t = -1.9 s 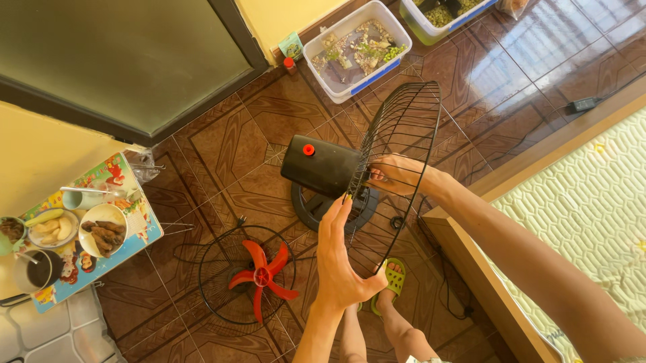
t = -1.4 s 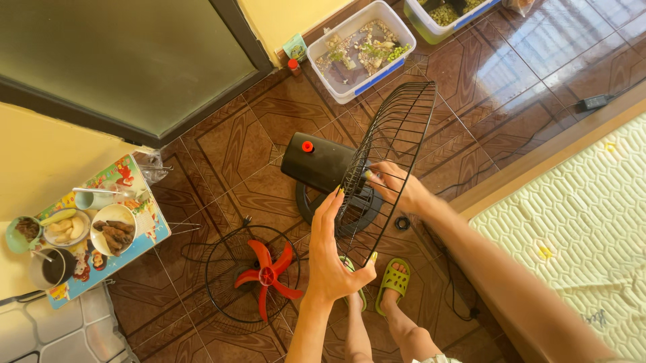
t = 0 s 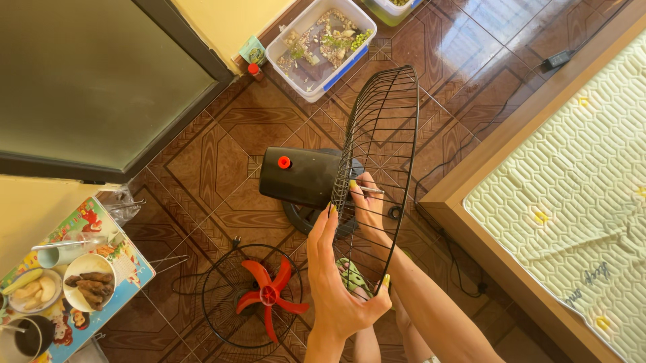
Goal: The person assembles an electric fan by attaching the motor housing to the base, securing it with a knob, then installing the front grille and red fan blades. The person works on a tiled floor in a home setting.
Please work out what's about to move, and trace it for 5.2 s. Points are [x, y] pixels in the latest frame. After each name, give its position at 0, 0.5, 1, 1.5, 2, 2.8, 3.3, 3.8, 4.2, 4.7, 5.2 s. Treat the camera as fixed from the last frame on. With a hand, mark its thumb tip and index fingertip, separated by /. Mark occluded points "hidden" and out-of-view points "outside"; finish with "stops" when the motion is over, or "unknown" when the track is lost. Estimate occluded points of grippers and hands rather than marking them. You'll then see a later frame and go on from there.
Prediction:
black wire rear fan grille: [373, 182] [374, 178] [377, 180] [375, 185] [372, 185] [370, 186] [369, 191] [364, 194] [361, 192] [362, 194] [362, 197]
left hand: [382, 278]/[332, 213] [377, 279]/[329, 209] [378, 281]/[330, 211] [375, 282]/[329, 213] [373, 279]/[327, 214] [377, 282]/[326, 216] [368, 293]/[326, 222] stops
right hand: [351, 184]/[352, 188] [352, 185]/[351, 190] [358, 181]/[351, 185] [372, 188]/[353, 207] [357, 202]/[356, 168] [366, 189]/[361, 182] [372, 192]/[362, 174] [351, 196]/[362, 184] [348, 202]/[364, 187] [355, 202]/[370, 188] [357, 201]/[368, 183]

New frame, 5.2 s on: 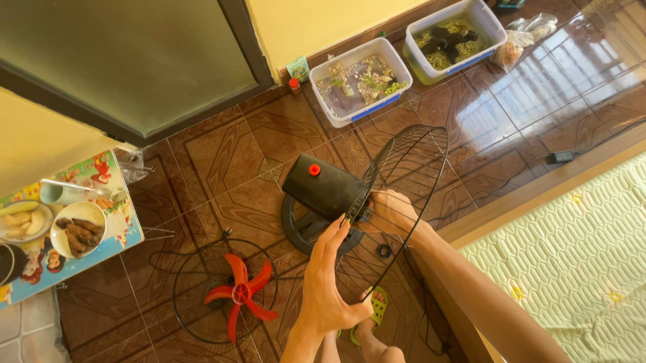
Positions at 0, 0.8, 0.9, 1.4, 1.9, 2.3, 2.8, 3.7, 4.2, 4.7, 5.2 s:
red five-blade fan propeller: [240, 293] [240, 293] [240, 293] [240, 293] [240, 293] [244, 292] [241, 288] [267, 307] outside outside outside
black wire rear fan grille: [387, 211] [385, 207] [385, 205] [394, 190] [389, 212] hidden hidden [473, 196] stops
left hand: [367, 295]/[346, 222] [373, 290]/[348, 220] [374, 290]/[348, 219] [380, 288]/[344, 217] [267, 271]/[251, 255] [264, 295]/[258, 307] [254, 291]/[252, 300] outside/[244, 352] outside outside outside/[645, 192]
right hand: [362, 222]/[376, 210] [366, 210]/[373, 206] [368, 209]/[373, 206] [379, 201]/[377, 200] [379, 214]/[393, 207] [328, 230]/[336, 224] unknown

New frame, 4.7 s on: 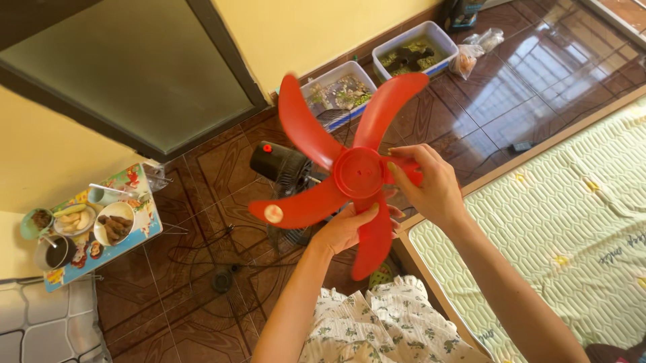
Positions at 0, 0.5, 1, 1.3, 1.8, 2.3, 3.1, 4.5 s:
red five-blade fan propeller: [359, 172] [390, 151] [399, 145] [411, 150] [393, 193] [381, 197] [327, 190] [315, 191]
black wire rear fan grille: [301, 179] [301, 179] [301, 179] [301, 179] [301, 179] [301, 179] [304, 164] [304, 175]
left hand: [374, 207]/[390, 198] [427, 179]/[422, 166] [425, 186]/[420, 172] [360, 224]/[360, 223] [320, 210]/[323, 204] [298, 198]/[277, 179] [268, 166]/[261, 151] [258, 173]/[252, 158]
right hand: [395, 169]/[396, 152] [395, 162]/[438, 138] [401, 135]/[418, 137] [402, 159]/[428, 136] [387, 208]/[407, 171] [375, 214]/[392, 176] [323, 202]/[333, 180] [308, 205]/[323, 188]

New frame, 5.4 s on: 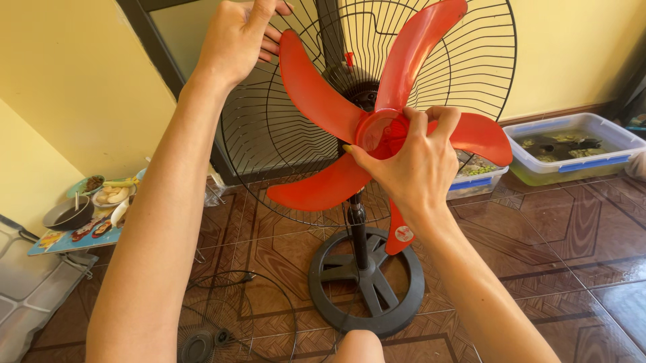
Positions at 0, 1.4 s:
right hand: [355, 151]/[411, 111] [391, 168]/[387, 113]

